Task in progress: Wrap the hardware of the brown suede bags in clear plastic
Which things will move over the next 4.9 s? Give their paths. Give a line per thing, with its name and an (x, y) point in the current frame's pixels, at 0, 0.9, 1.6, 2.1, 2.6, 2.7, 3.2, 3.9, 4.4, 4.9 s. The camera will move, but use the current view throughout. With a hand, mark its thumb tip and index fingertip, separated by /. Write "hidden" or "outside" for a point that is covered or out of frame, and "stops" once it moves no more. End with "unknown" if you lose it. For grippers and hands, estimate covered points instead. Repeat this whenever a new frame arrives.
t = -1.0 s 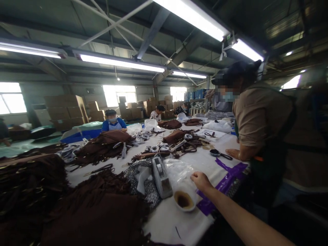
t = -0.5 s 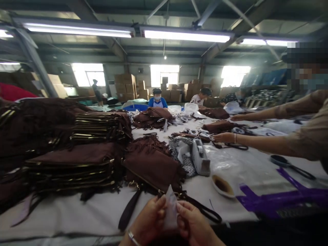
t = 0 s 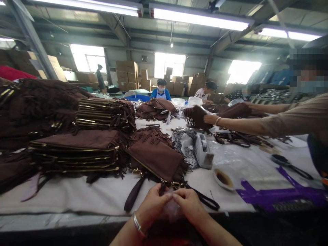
small clear plastic wrap: (172, 206) (176, 213) (175, 212) (175, 216) (175, 219) (175, 220) (170, 212) (165, 211) (161, 197) (160, 195)
left hand: (174, 193)/(170, 191) (171, 188)/(165, 196) (170, 189)/(166, 198) (169, 189)/(165, 199) (169, 190)/(166, 199) (169, 191)/(167, 200) (168, 195)/(167, 200) (166, 197)/(161, 204) (162, 191)/(162, 200) (159, 199)/(157, 206)
right hand: (173, 195)/(172, 200) (176, 204)/(179, 212) (176, 203)/(178, 212) (175, 205)/(178, 214) (175, 209)/(178, 216) (176, 209)/(178, 216) (172, 202)/(173, 207) (170, 197)/(174, 203) (164, 184)/(166, 191) (165, 184)/(167, 189)

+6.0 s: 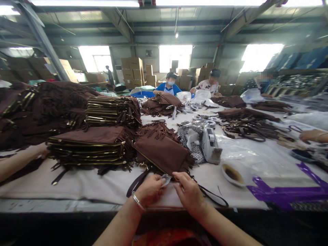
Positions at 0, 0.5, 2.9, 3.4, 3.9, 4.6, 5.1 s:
strip of clear tape: hidden hidden hidden (217, 146) (215, 151) (163, 181) (163, 180)
right hand: (176, 185)/(172, 176) (166, 178)/(163, 181) (216, 141)/(216, 145) (219, 148)/(218, 149) (219, 158)/(217, 160) (164, 181)/(165, 186) (163, 182)/(166, 186)

